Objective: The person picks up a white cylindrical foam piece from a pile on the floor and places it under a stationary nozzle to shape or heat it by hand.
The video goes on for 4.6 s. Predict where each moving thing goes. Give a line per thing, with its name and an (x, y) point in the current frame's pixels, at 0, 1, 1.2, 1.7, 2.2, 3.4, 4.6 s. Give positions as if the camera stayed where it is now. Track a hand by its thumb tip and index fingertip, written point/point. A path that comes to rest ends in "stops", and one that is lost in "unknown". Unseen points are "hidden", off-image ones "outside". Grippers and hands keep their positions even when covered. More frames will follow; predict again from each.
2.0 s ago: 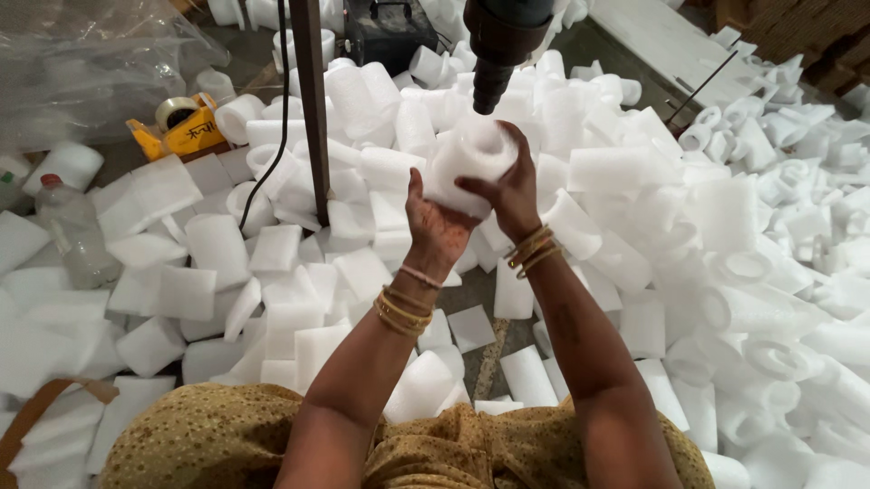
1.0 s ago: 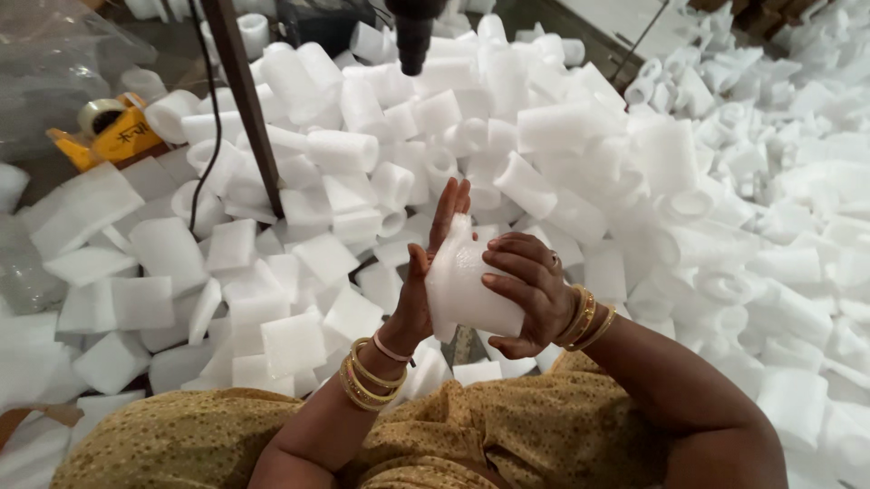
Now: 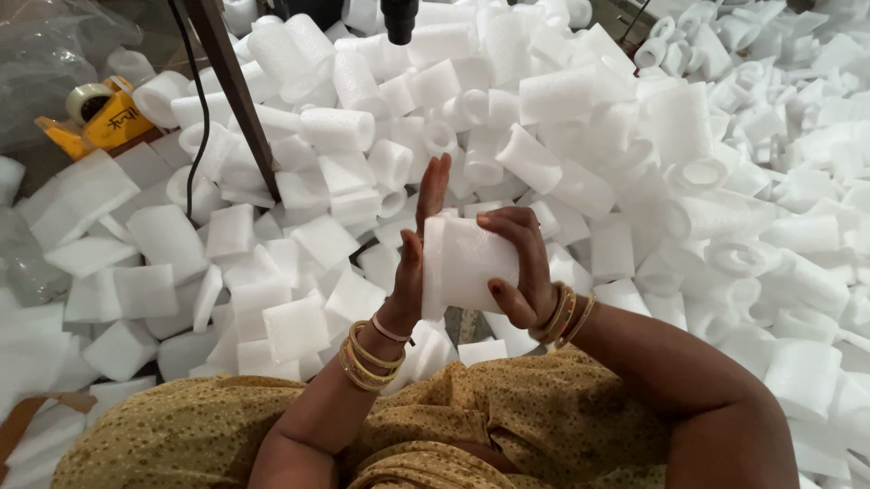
white foam tube: (480, 264) (445, 192) (444, 215) (480, 250) hidden hidden hidden
white foam square: (434, 266) (409, 180) (404, 210) (482, 273) hidden hidden hidden
white foam tube: hidden hidden hidden hidden (440, 135) (394, 187) (403, 207)
white foam square: hidden hidden hidden hidden (349, 295) (342, 231) (374, 244)
left hand: (405, 228)/(435, 160) (415, 160)/(419, 140) (393, 180)/(400, 171) (387, 269)/(382, 261) (379, 306)/(363, 283) (317, 239)/(347, 225) (348, 237)/(398, 214)
right hand: (491, 284)/(485, 224) (477, 218)/(467, 154) (464, 203)/(451, 177) (475, 240)/(469, 232) (436, 133)/(437, 121) (403, 196)/(398, 178) (403, 249)/(413, 171)

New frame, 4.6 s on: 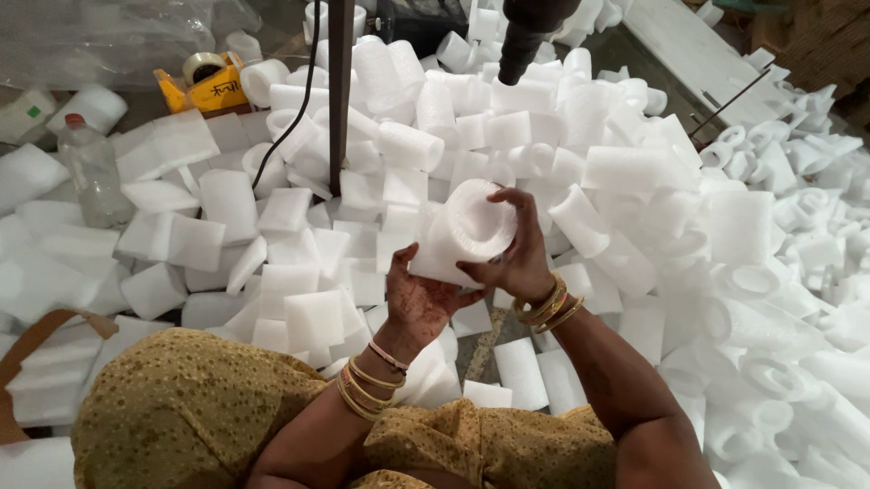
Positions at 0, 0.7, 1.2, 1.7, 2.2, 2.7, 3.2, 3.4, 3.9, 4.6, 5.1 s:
white foam tube: (470, 228) (469, 229) (467, 218) (472, 199) (497, 115) (494, 98) (491, 105) (486, 124) (489, 190) (475, 263) (467, 270)
white foam square: (435, 255) (431, 256) (437, 247) (444, 230) (463, 144) (452, 123) (451, 123) (445, 133) (435, 190) (435, 247) (425, 260)
left hand: (412, 242)/(461, 234) (410, 241)/(460, 230) (413, 229)/(458, 225) (423, 212)/(464, 206) (438, 132)/(486, 125) (425, 123)/(478, 114) (426, 123)/(475, 114) (426, 134)/(472, 124) (430, 192)/(445, 167) (424, 238)/(447, 172) (399, 221)/(438, 164)
right hand: (461, 266)/(491, 198) (463, 254)/(498, 190) (461, 247)/(483, 179) (467, 224)/(484, 162) (490, 133)/(515, 73) (489, 118)/(514, 56) (485, 126)/(510, 67) (479, 144)/(506, 80) (491, 241)/(522, 143) (472, 299)/(493, 248) (466, 297)/(481, 239)

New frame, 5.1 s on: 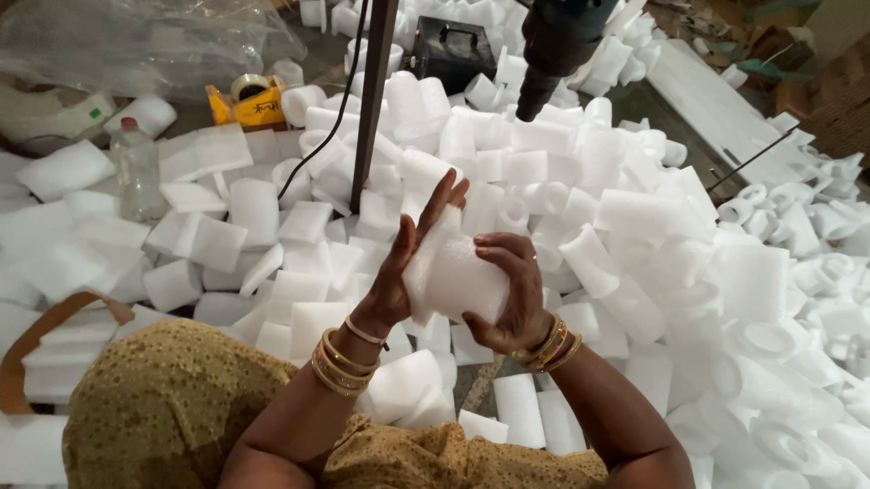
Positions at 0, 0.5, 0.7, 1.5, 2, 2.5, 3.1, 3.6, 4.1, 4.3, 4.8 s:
white foam tube: (469, 280) (464, 278) (483, 265) (467, 270) (481, 261) (481, 251) (444, 246) (446, 253) (464, 227) stops
white foam square: (428, 265) (424, 265) (438, 260) (430, 258) (441, 254) (440, 241) (406, 234) (409, 234) (424, 245) stops
left hand: (407, 224)/(450, 178) (400, 219)/(445, 177) (409, 225)/(450, 181) (418, 221)/(453, 184) (419, 232)/(444, 188) (439, 231)/(443, 179) (400, 202)/(447, 174) (387, 201)/(449, 173) (406, 220)/(423, 172) (418, 218)/(429, 175) (419, 223)/(423, 171)
right hand: (466, 307)/(485, 251) (468, 296)/(480, 234) (497, 269)/(499, 213) (470, 295)/(480, 234) (488, 266)/(495, 201) (500, 231)/(492, 189) (520, 236)/(527, 196) (455, 306)/(468, 244) (488, 261)/(494, 242) (494, 262)/(490, 241) (493, 265)/(484, 233)

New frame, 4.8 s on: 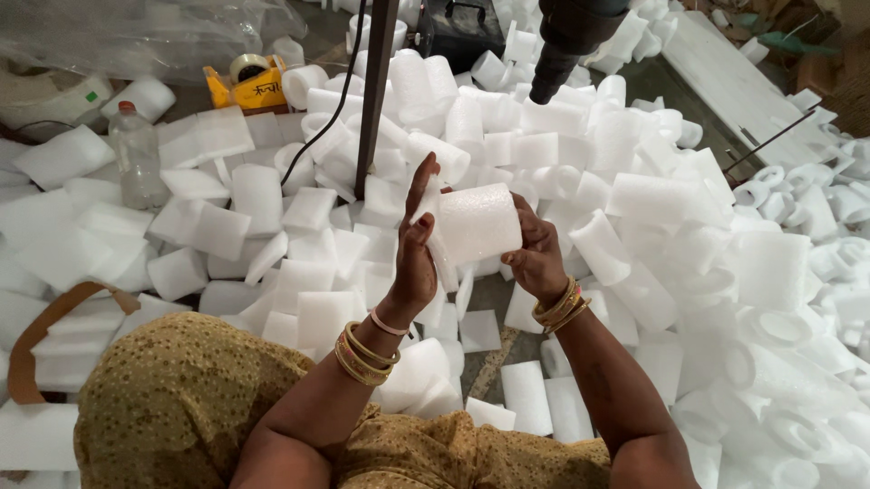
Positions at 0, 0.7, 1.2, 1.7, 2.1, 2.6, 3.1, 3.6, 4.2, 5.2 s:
white foam tube: (478, 223) (480, 232) (463, 300) hidden hidden hidden hidden hidden hidden hidden
white foam square: (435, 235) (438, 245) (440, 312) hidden hidden hidden hidden hidden hidden hidden
white foam square: hidden (484, 316) (484, 316) (484, 316) (484, 316) (484, 316) (479, 312) (531, 286) (468, 256) (416, 232)
left hand: (431, 214)/(435, 161) (448, 222)/(436, 158) (374, 183)/(375, 153) (392, 189)/(391, 165) (412, 207)/(412, 199) (448, 255)/(447, 248) (426, 276)/(423, 271) (447, 278)/(446, 273) (456, 265)/(458, 259) (406, 237)/(405, 230)
right hand: (505, 258)/(497, 225) (494, 265)/(488, 246) (476, 312)/(477, 291) (649, 122)/(676, 109) (526, 275)/(531, 275) (486, 330)/(499, 342) (471, 328)/(487, 328) (535, 301)/(541, 300) (519, 289)/(515, 286) (454, 290)/(452, 290)

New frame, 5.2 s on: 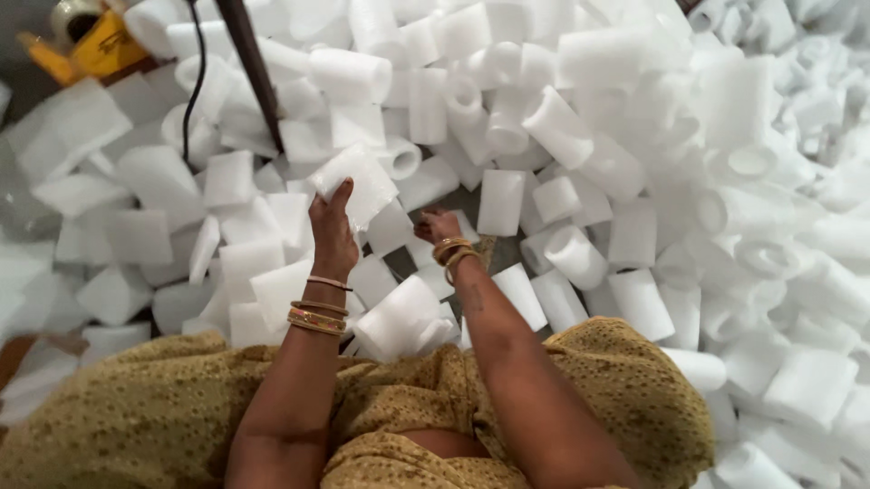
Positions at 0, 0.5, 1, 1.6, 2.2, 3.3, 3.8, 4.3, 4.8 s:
white foam tube: hidden hidden hidden (392, 175) (380, 178) (399, 148) (448, 46) (454, 14) (443, 49)
white foam square: (355, 185) (326, 197) (310, 189) (333, 192) (347, 198) (365, 177) (409, 75) (409, 53) (402, 77)
left hand: (349, 182)/(347, 172) (310, 191)/(311, 182) (292, 186)/(294, 181) (323, 184)/(326, 174) (332, 178)/(360, 169) (322, 146)/(379, 140) (352, 43)/(425, 37) (347, 26)/(424, 22) (342, 43)/(413, 35)
right hand: (425, 213)/(424, 211) (392, 221)/(410, 207) (395, 236)/(381, 199) (422, 177)/(407, 127) (369, 228)/(386, 122) (383, 182)/(408, 104) (431, 71)/outside (437, 34)/outside (427, 70)/outside

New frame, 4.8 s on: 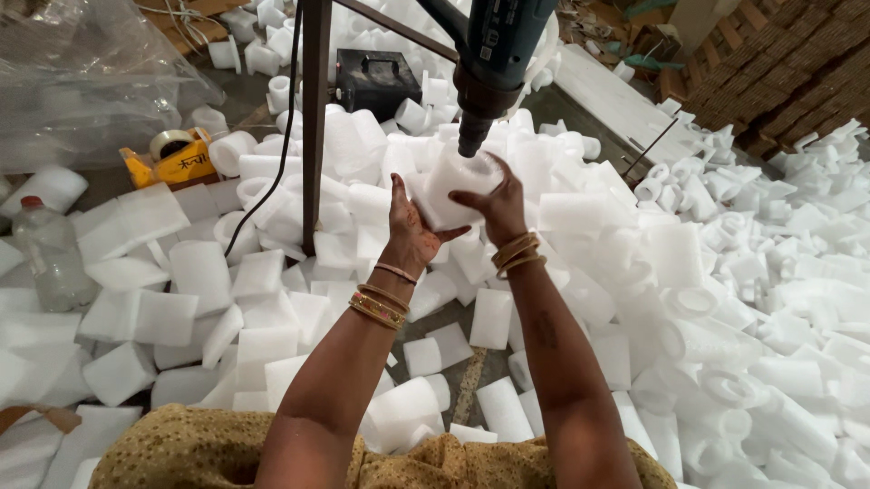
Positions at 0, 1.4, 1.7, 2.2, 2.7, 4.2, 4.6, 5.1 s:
white foam tube: (459, 187) (480, 326) (472, 327) (475, 312) (473, 318) hidden hidden hidden
white foam square: (426, 204) (444, 316) (438, 316) (443, 315) (440, 315) hidden hidden hidden
left hand: (390, 178)/(436, 178) (420, 266)/(461, 232) (409, 264)/(459, 230) (425, 288)/(441, 244) (432, 275)/(460, 257) (422, 396)/(408, 367) (428, 414)/(420, 367) (413, 370)/(390, 352)
right hand: (450, 199)/(473, 155) (481, 360)/(490, 285) (475, 357)/(490, 284) (490, 298)/(488, 247) (476, 342)/(478, 276) (439, 315)/(433, 304) (439, 363)/(422, 331) (427, 379)/(419, 358)

